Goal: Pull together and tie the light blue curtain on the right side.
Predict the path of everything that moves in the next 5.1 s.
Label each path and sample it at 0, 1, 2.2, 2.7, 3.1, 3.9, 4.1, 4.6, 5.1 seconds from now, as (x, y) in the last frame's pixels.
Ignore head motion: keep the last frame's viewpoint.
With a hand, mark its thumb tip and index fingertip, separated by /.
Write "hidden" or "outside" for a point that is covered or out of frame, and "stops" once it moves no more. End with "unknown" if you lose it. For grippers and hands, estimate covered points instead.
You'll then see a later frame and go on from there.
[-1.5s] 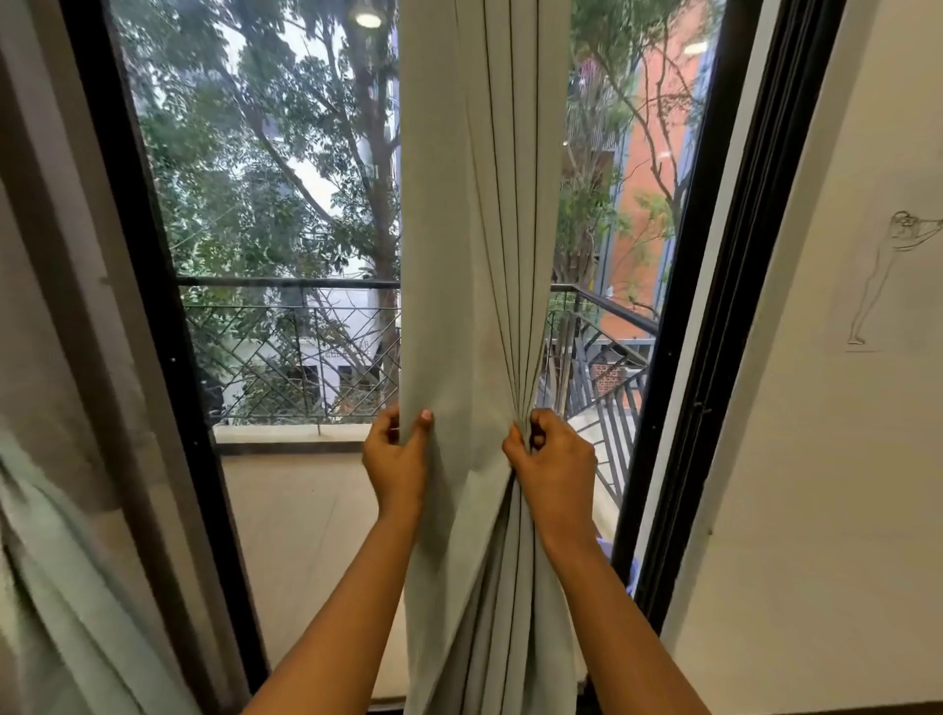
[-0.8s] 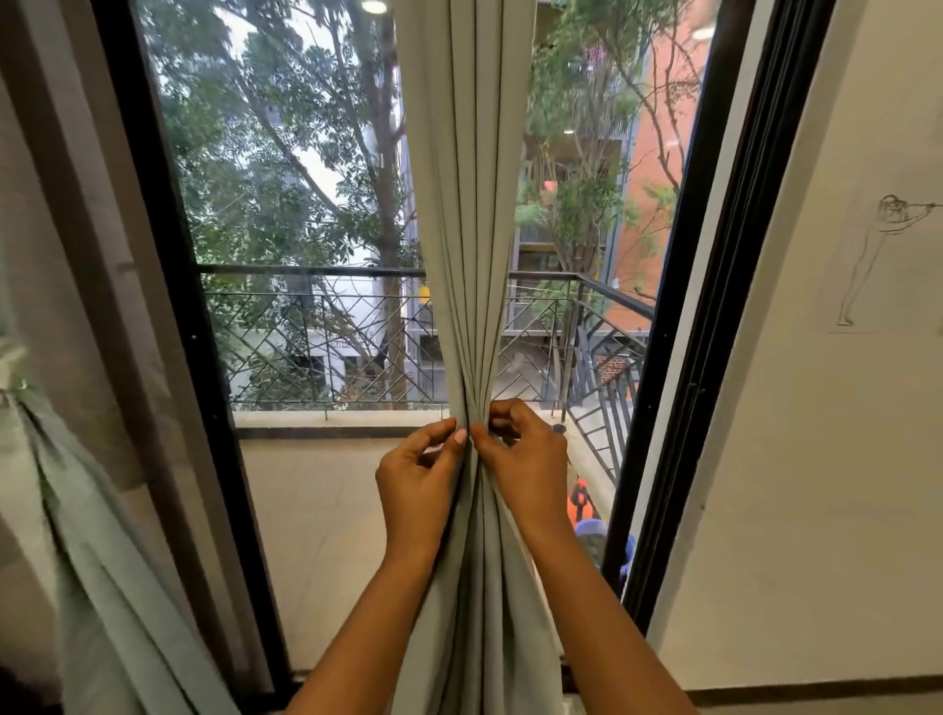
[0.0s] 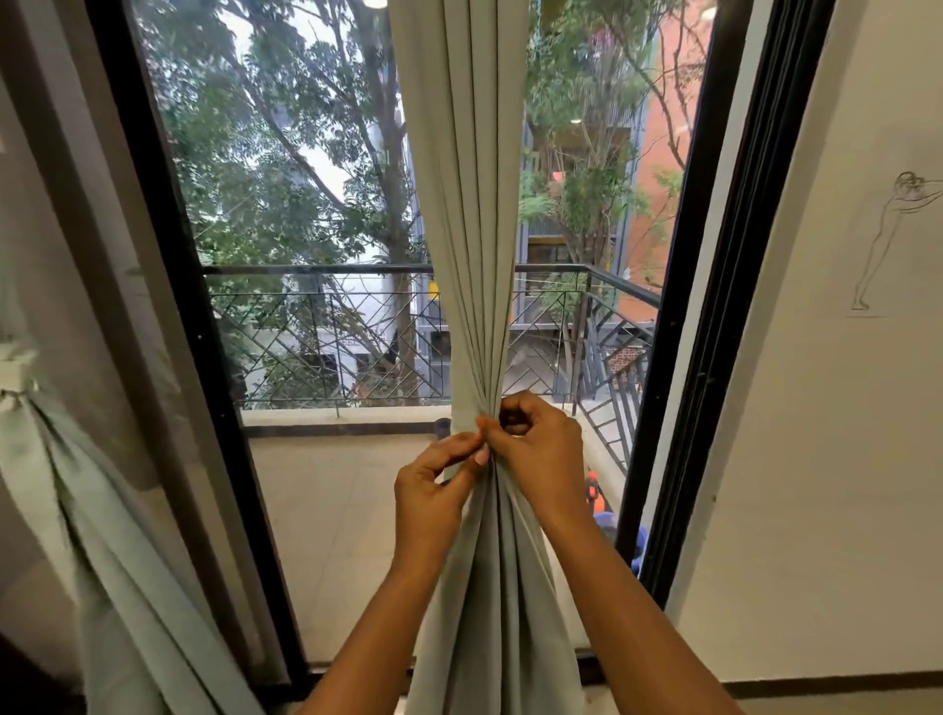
light blue curtain: (483, 391) (488, 369) (474, 389) (485, 388) (520, 380) (505, 393) (496, 391) (471, 379) (469, 378)
left hand: (482, 454)/(481, 433) (436, 395)/(421, 390) (461, 434)/(458, 418) (470, 436)/(472, 414) (503, 401)/(509, 385) (475, 433)/(464, 439) (484, 423)/(477, 436) (453, 445)/(450, 440) (447, 437)/(452, 435)
right hand: (480, 418)/(495, 418) (525, 400)/(535, 401) (475, 416)/(479, 414) (485, 406)/(496, 408) (527, 412)/(535, 412) (525, 422)/(539, 419) (489, 426)/(506, 424) (466, 413)/(488, 417) (465, 410)/(489, 418)

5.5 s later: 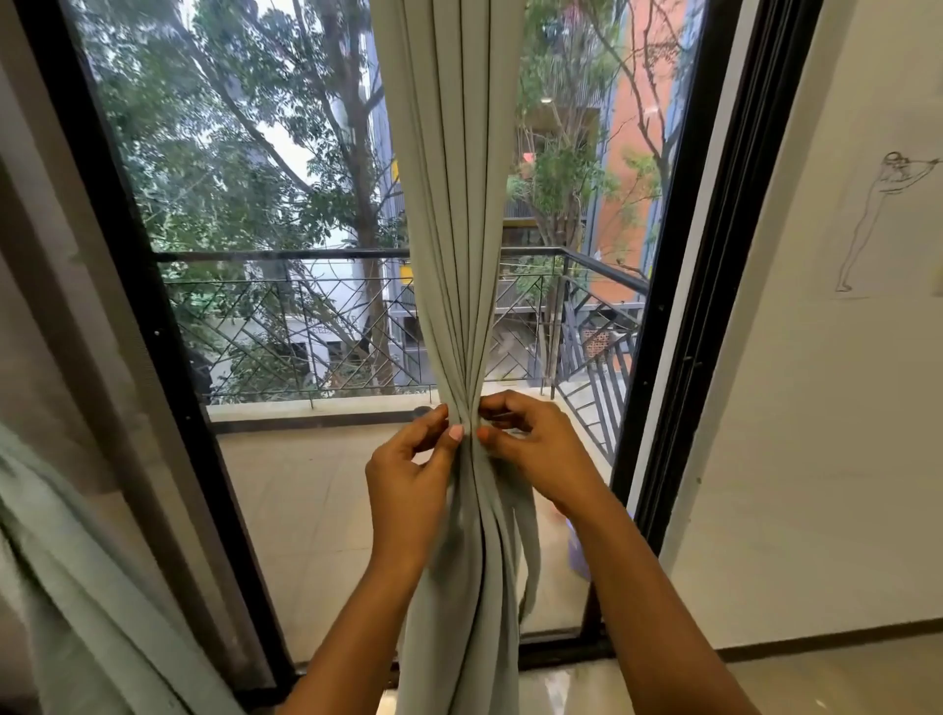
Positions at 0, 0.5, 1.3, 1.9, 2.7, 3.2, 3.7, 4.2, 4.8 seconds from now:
light blue curtain: (463, 376) (471, 374) (486, 376) (480, 363) (473, 362) (473, 359) (476, 363) (466, 364) (463, 356)
light blue fabric tieback strap: (528, 545) (510, 479) (566, 506) (589, 459) (418, 455) (449, 476) (517, 420) (494, 418) (474, 400)
left hand: (454, 426)/(443, 399) (473, 409)/(465, 398) (494, 404)/(477, 396) (482, 393)/(468, 400) (475, 407)/(461, 400) (472, 399)/(465, 393) (475, 395)/(471, 383) (497, 443)/(420, 393) (474, 442)/(456, 405)
right hand: (478, 429)/(466, 406) (477, 438)/(476, 410) (494, 429)/(493, 415) (510, 392)/(521, 388) (499, 410)/(482, 389) (507, 410)/(523, 410) (518, 408)/(521, 400) (496, 404)/(499, 390) (499, 378)/(520, 367)

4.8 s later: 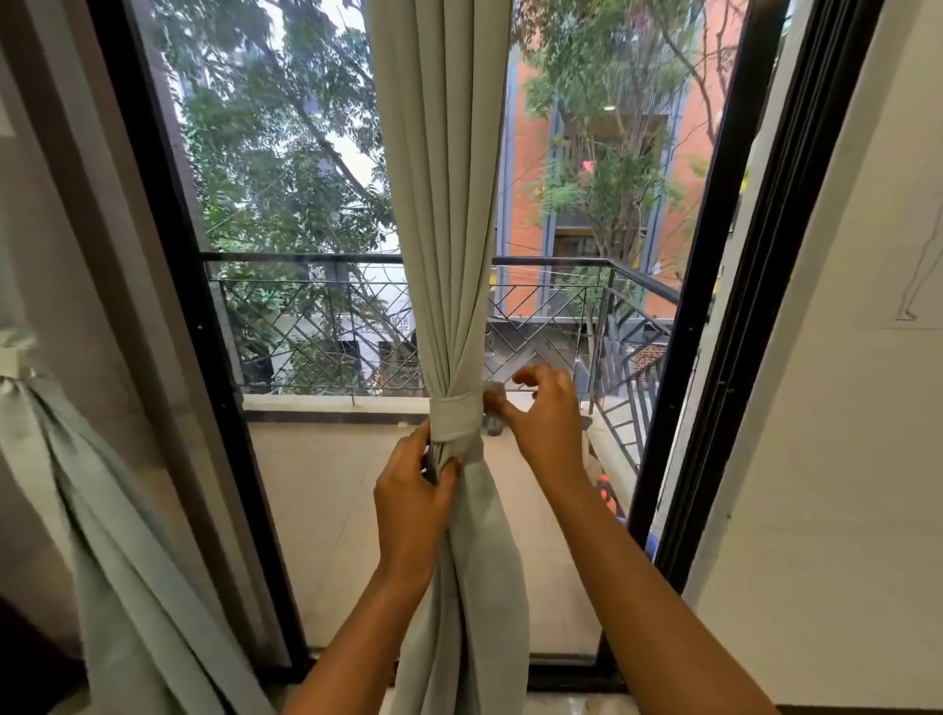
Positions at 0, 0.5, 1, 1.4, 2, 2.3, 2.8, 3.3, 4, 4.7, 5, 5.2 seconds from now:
light blue curtain: (454, 369) (459, 362) (464, 358) (453, 358) (455, 358) (454, 359) (466, 358) (454, 351) (460, 351) (464, 347) stops
left hand: (456, 454)/(440, 415) (470, 457)/(452, 422) (411, 416)/(403, 392) (426, 413)/(393, 369) (427, 410)/(441, 385) (428, 388)/(432, 373) (448, 392)/(441, 350) (427, 392)/(429, 381) (445, 408)/(447, 388) (449, 405)/(449, 393) (446, 402)/(446, 393) (448, 396)/(446, 389)
right hand: (489, 393)/(513, 382) (462, 416)/(460, 391) (465, 414)/(466, 394) (459, 407)/(464, 372) (465, 425)/(463, 413) (460, 435)/(456, 427) (463, 411)/(463, 403) (453, 407)/(452, 396) (460, 397)/(461, 391) (450, 377)/(464, 369) (446, 372)/(440, 354) (466, 374)/(462, 365)

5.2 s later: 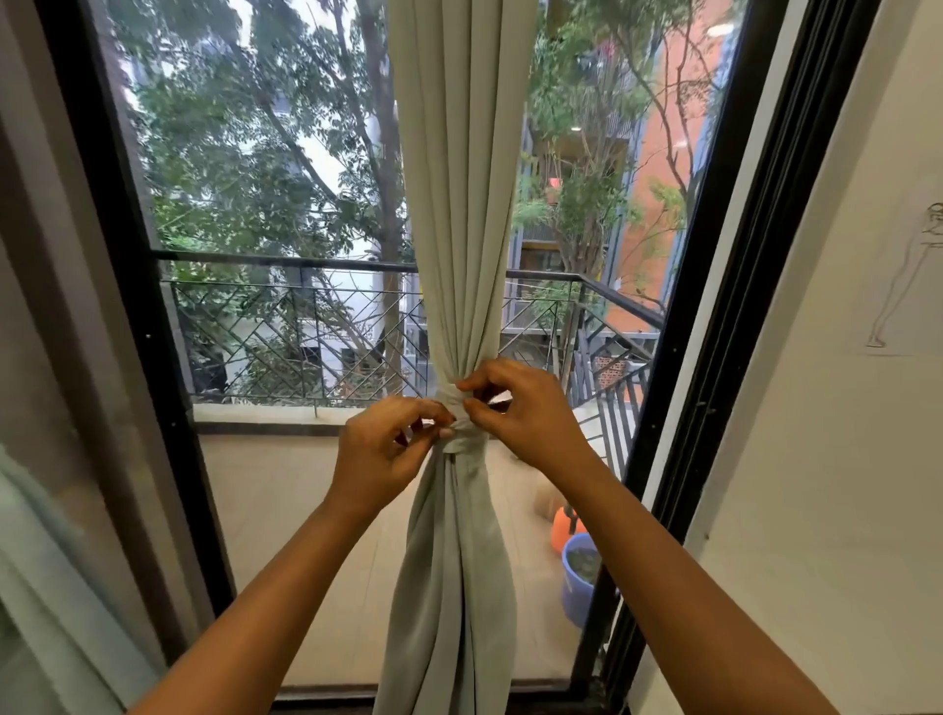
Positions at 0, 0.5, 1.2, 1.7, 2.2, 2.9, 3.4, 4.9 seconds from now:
light blue curtain: (463, 361) (458, 357) (454, 364) (455, 360) (459, 367) (445, 361) stops
light blue fabric tieback strap: (460, 423) (462, 420) (451, 426) (455, 416) (463, 414) (442, 409) (437, 394) (436, 404)
left hand: (446, 424)/(444, 415) (456, 427)/(447, 420) (433, 426)/(430, 421) (444, 403)/(442, 401) (440, 411)/(434, 395) (429, 419)/(426, 394) (419, 383)/(407, 355) (434, 346)/(426, 335)
right hand: (467, 399)/(461, 390) (467, 404)/(468, 396) (455, 427)/(452, 400) (466, 405)/(456, 394) (446, 445)/(460, 445) (436, 428)/(446, 433) (431, 414)/(440, 430) (428, 478)/(437, 512)

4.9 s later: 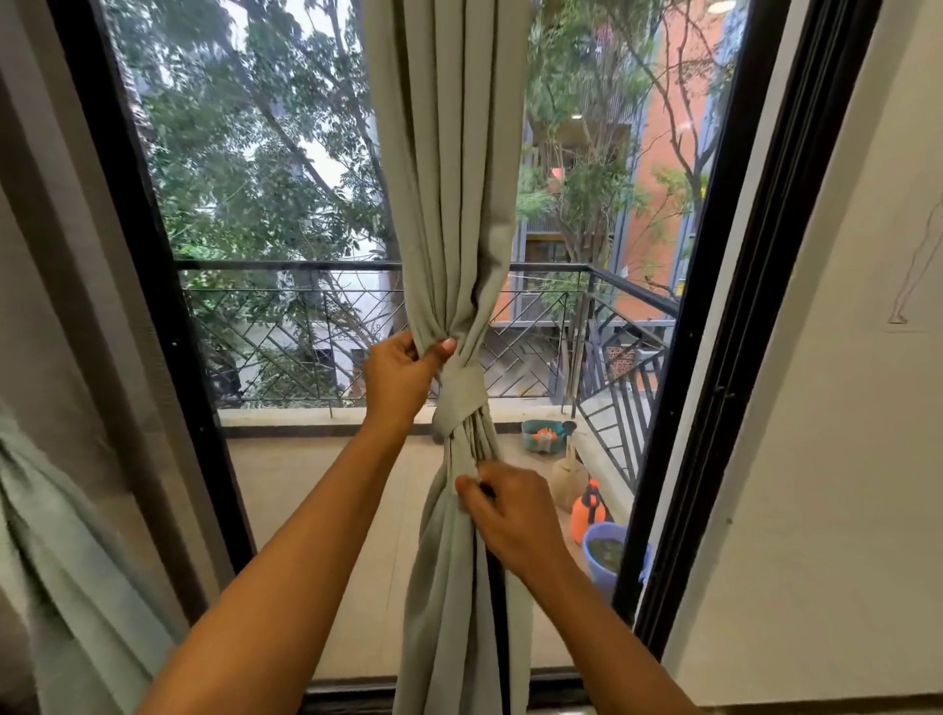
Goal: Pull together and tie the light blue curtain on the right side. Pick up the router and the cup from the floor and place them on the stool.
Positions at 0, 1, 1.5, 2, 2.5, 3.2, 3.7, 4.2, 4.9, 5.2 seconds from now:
light blue curtain: (460, 354) (456, 370) (468, 367) (457, 437) outside stops
light blue fabric tieback strap: (461, 398) (449, 407) (455, 406) (463, 378) (463, 378) (463, 378) (463, 378) (463, 378) (463, 378) hidden
left hand: (455, 342)/(448, 331) (435, 439)/(425, 455) (442, 464)/(436, 483) (468, 466)/(432, 425) outside/(646, 712) outside outside outside outside outside
right hand: (458, 471)/(468, 503) (443, 430)/(467, 388) (423, 395)/(467, 358) (485, 449)/(496, 402) outside/(698, 709) outside outside outside outside outside

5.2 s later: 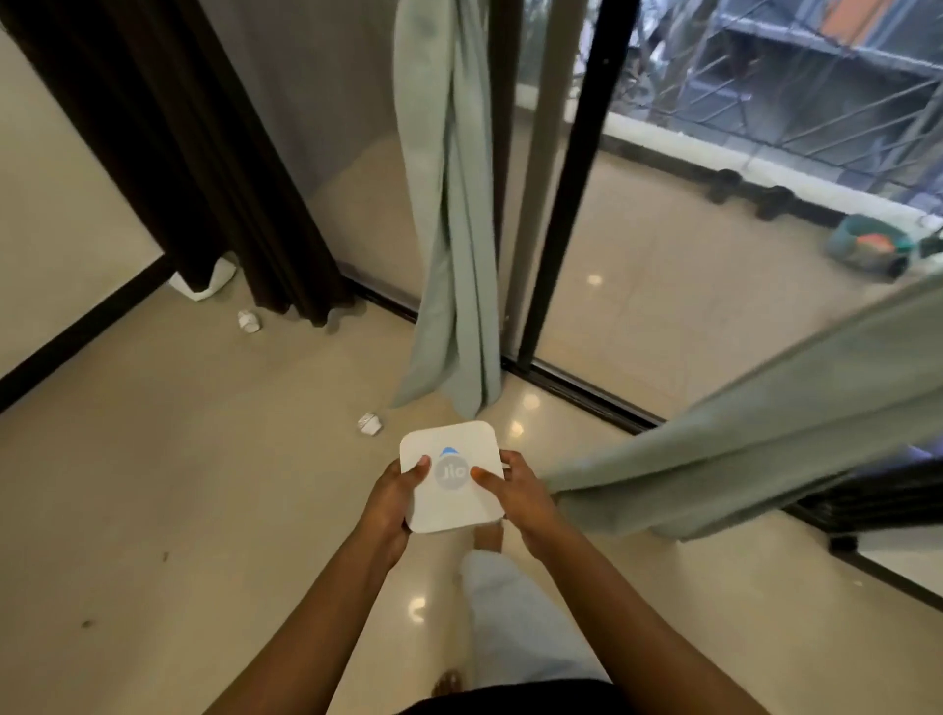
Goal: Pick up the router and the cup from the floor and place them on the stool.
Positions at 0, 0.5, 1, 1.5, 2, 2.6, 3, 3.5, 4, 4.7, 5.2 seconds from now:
light blue curtain: (774, 427) (774, 427) (774, 427) (679, 369) (810, 455) (760, 378) stops
light blue curtain: (449, 206) (467, 144) (528, 158) (418, 329) stops
white square Jio router: (451, 476) (347, 374) (331, 361) (380, 378) (518, 487) (544, 500) (528, 488) (536, 507) outside outside outside
cream cup with red flowers: hidden hidden hidden hidden (572, 509) (572, 509) (568, 509) (597, 526) outside outside outside
left hand: (432, 457)/(437, 452) (326, 370)/(331, 366) (311, 349)/(319, 353) (364, 364)/(371, 364) (501, 470)/(499, 470) (535, 485)/(526, 486) (518, 477)/(514, 476) (523, 496)/(519, 494) (621, 711)/(618, 686) outside outside
right hand: (471, 469)/(484, 457) (461, 254)/(453, 246) (503, 303)/(524, 286) (605, 409)/(591, 381) (809, 498)/(834, 473) (586, 526)/(595, 512) (555, 501)/(587, 494) (576, 519)/(619, 501) outside outside outside

